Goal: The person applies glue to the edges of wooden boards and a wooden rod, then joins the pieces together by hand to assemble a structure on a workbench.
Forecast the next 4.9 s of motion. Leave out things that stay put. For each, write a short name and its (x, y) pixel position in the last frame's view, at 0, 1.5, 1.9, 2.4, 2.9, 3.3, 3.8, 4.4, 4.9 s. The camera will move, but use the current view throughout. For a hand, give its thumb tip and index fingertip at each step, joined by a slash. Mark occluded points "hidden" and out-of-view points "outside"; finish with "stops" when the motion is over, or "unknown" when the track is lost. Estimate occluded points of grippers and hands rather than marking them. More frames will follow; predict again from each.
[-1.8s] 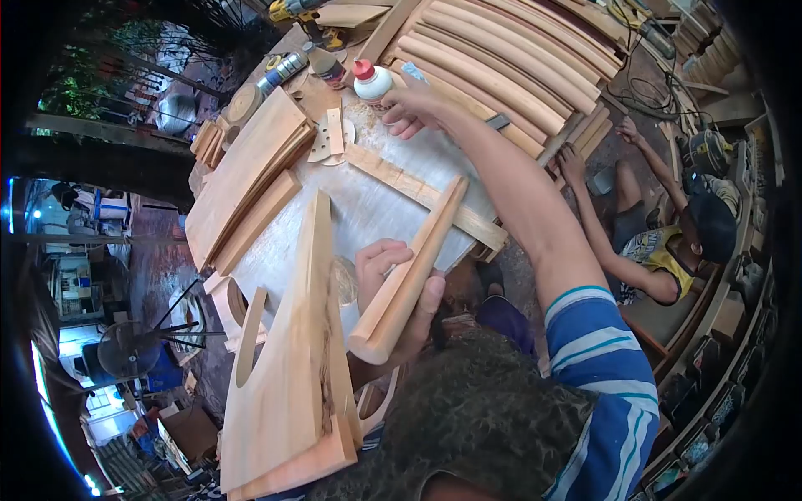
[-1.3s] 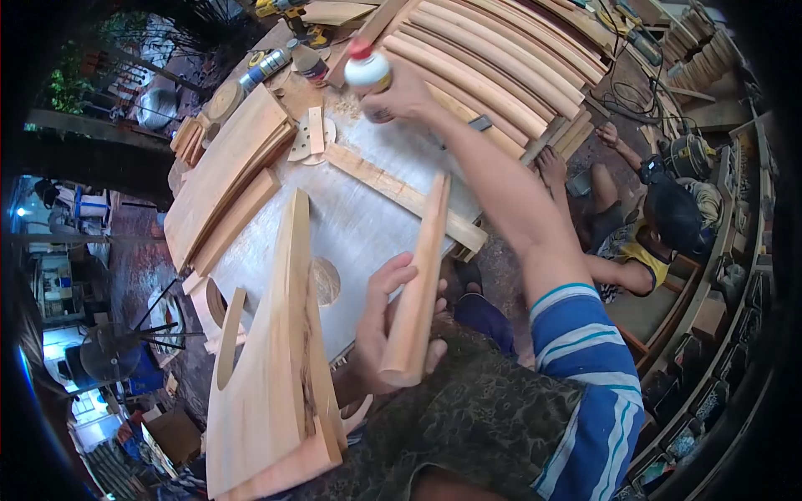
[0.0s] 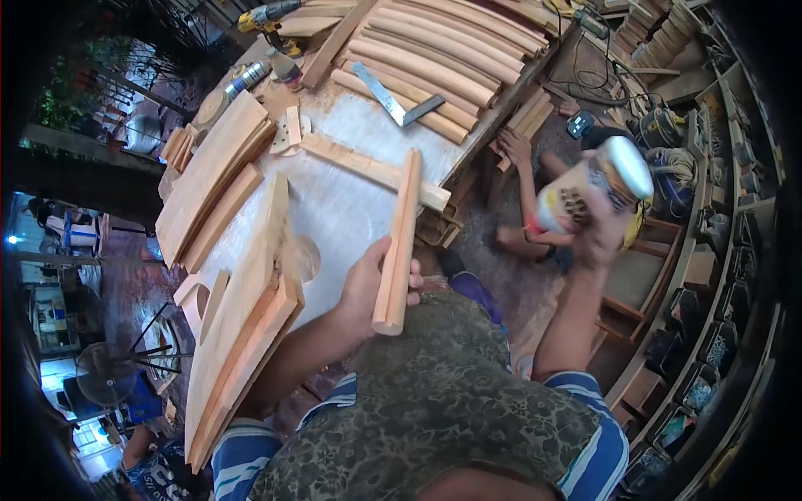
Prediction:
grooved curved wooden rod: (401, 240) (424, 251) (423, 255) (426, 259) (424, 260) (424, 259) (419, 262) (417, 254) (416, 251)
wood glue bottle with red cap: (591, 190) (455, 113) (469, 130) (487, 180) (506, 264) (503, 258) (474, 157) (460, 113) (457, 108)
left hand: (386, 238)/(408, 249) (409, 248)/(432, 259) (411, 250)/(433, 258) (414, 251)/(436, 259) (421, 251)/(444, 254) (412, 247)/(441, 252) (405, 250)/(430, 259) (402, 248)/(425, 260) (400, 246)/(423, 255)
right hand: (589, 187)/(606, 154) (441, 96)/(484, 93) (455, 108)/(494, 106) (467, 158)/(506, 130) (496, 261)/(532, 176) (506, 245)/(518, 167) (468, 128)/(480, 113) (452, 92)/(475, 90) (445, 93)/(477, 89)

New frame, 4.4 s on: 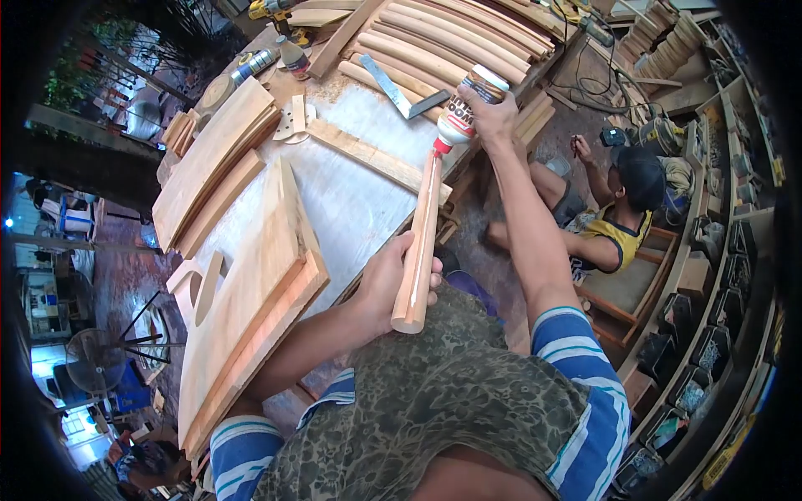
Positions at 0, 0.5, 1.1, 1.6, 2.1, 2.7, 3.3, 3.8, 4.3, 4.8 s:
grooved curved wooden rod: (422, 240) (422, 237) (422, 240) (417, 237) (405, 218) (390, 178) (410, 56) (423, 26) hidden hidden
wood glue bottle with red cap: (467, 108) (465, 103) (489, 177) (533, 214) (464, 129) (431, 116) stops
wooden panel with arch cutout: (251, 301) (251, 301) (251, 301) (251, 301) (251, 301) (251, 301) (251, 301) (153, 193) (164, 175) (181, 206)
left hand: (407, 234)/(430, 247) (406, 231)/(428, 242) (415, 231)/(437, 241) (403, 227)/(431, 241) (383, 234)/(415, 244) (367, 204)/(409, 223) (260, 266)/(235, 220) (89, 229)/(44, 229) (75, 161)/(52, 192) unknown
right hand: (460, 87)/(483, 87) (454, 88)/(484, 86) (487, 155)/(504, 121) (579, 185)/(552, 160) (481, 135)/(454, 123) (452, 121)/(415, 117) outside outside/(390, 2) unknown

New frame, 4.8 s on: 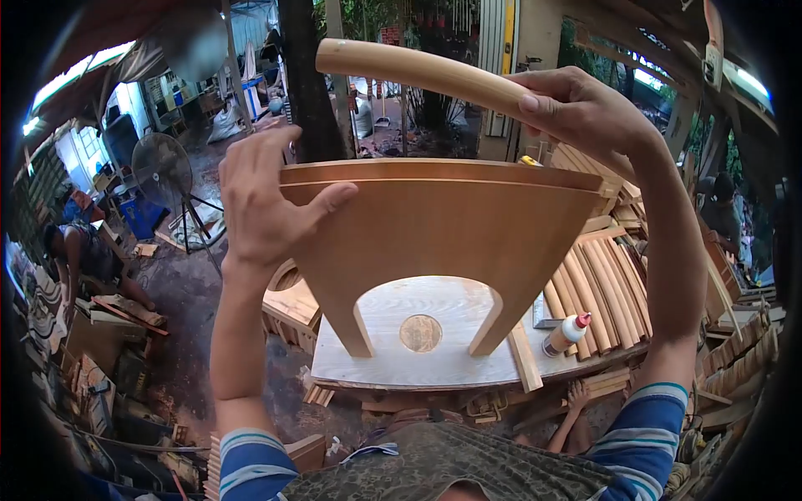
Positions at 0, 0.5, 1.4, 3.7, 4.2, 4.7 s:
grooved curved wooden rod: (470, 84) (357, 127) (343, 137) hidden (376, 146) (306, 152)
wooden panel with arch cutout: (432, 238) (428, 227) (426, 228) hidden (430, 223) (413, 226)
left hand: (348, 190)/(308, 134) (297, 188)/(276, 148) (301, 194)/(248, 126) unknown
right hand: (513, 105)/(501, 94) (386, 128)/(402, 108) (425, 151)/(420, 102) unknown

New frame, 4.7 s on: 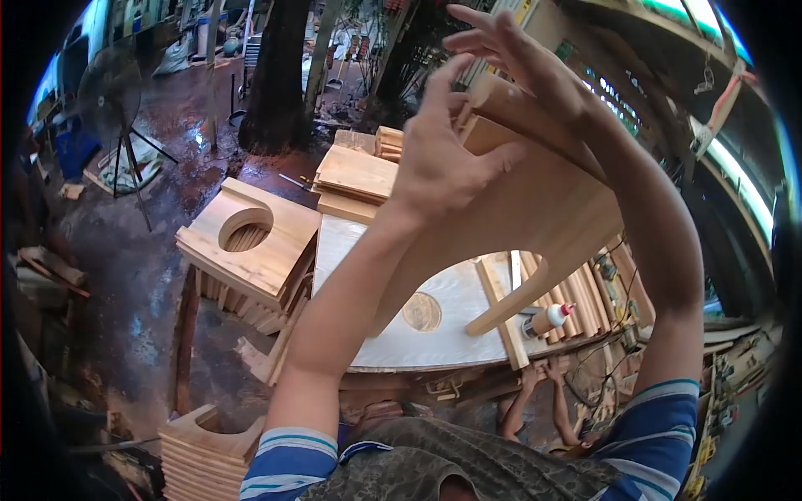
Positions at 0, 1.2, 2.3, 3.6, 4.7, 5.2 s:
grooved curved wooden rod: (545, 125) (546, 124) (546, 122) (615, 170) (593, 171) (603, 174)
wooden panel with arch cutout: (514, 213) (509, 202) (489, 188) (603, 228) (558, 248) (546, 259)
left hand: (523, 155)/(469, 61) (510, 159)/(503, 78) (510, 150)/(509, 78) (568, 161)/(588, 101) (588, 178)/(526, 157) (629, 165)/(549, 160)
right hand: (489, 29)/(450, 21) (629, 99)/(614, 66) (451, 345)/(449, 327) (626, 174)/(624, 168) (618, 228)/(623, 204) (624, 231)/(632, 194)

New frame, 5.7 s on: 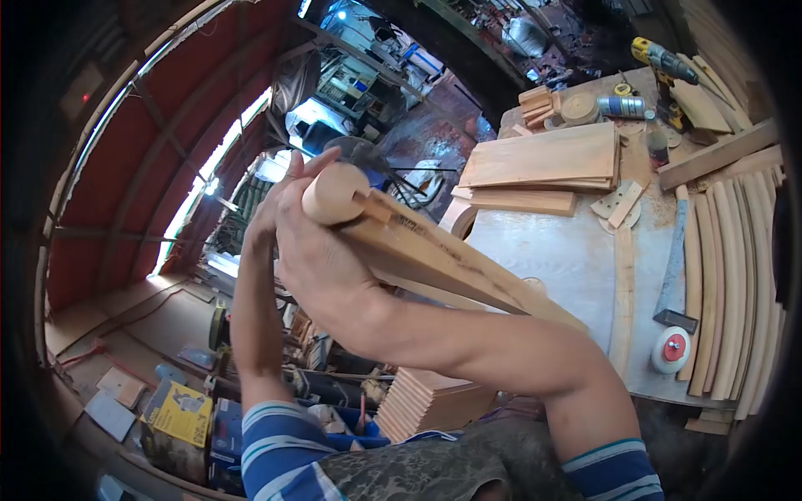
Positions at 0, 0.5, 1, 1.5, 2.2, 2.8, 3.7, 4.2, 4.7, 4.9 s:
grooved curved wooden rod: (328, 198) (329, 177) (302, 196) (310, 195) (298, 213) (306, 204) (347, 401) outside (570, 490) (625, 480)
wooden panel with arch cutout: (445, 261) (437, 219) (380, 237) (341, 254) (329, 264) (338, 257) (434, 415) (476, 472) (572, 464) (611, 459)
left hand: (309, 168)/(322, 157) (293, 196)/(310, 172) (321, 217)/(301, 186) (312, 225)/(303, 200) (301, 240)/(294, 215) (319, 238)/(290, 216) unknown
right hand: (318, 252)/(307, 212) (293, 252)/(307, 195) (152, 230)/(177, 133) (246, 117)/(295, 91) (184, 171)/(228, 116) (269, 201)/(308, 168) unknown

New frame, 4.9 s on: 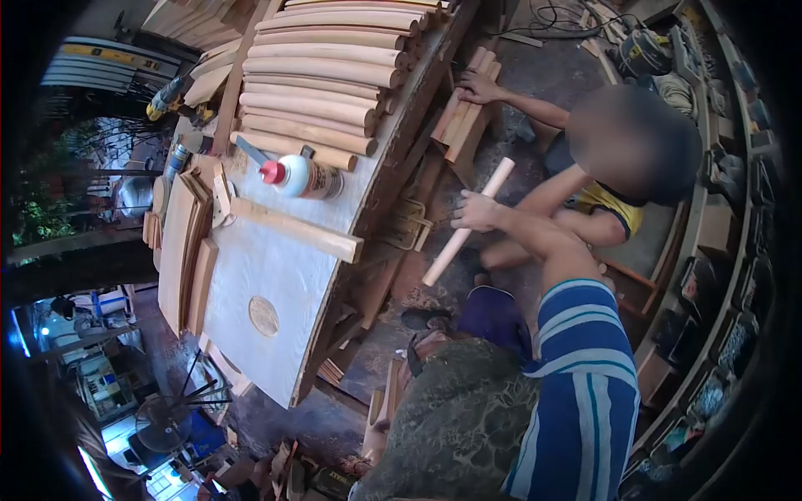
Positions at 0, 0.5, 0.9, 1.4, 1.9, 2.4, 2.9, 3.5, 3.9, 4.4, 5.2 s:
grooved curved wooden rod: (469, 222) (484, 164) (466, 161) (466, 161) (466, 161) (466, 161) hidden hidden hidden hidden hidden
wooden panel with arch cutout: (464, 244) (477, 194) (463, 191) (463, 191) hidden hidden hidden hidden hidden hidden hidden
wooden panel with arch cutout: (226, 367) (226, 367) (226, 367) (226, 367) (226, 367) (226, 367) (226, 367) (226, 367) (226, 367) (228, 363) (228, 394)
left hand: (389, 423)/(385, 419) (379, 406)/(372, 402) (384, 394)/(374, 393) (344, 381)/(344, 382) (325, 387)/(323, 377) (242, 378)/(237, 369) (229, 383)/(229, 380) (320, 430)/(324, 436) (296, 402)/(296, 403) (238, 348)/(222, 351) (231, 412)/(221, 398)
right hand: (465, 225)/(460, 226) (478, 173)/(476, 172) (455, 271)/(457, 254) (477, 254)/(484, 255) (422, 253)/(432, 253) (321, 262)/(311, 246) (308, 249)/(300, 235) (265, 338)/(268, 332) (267, 343)/(263, 331) stops

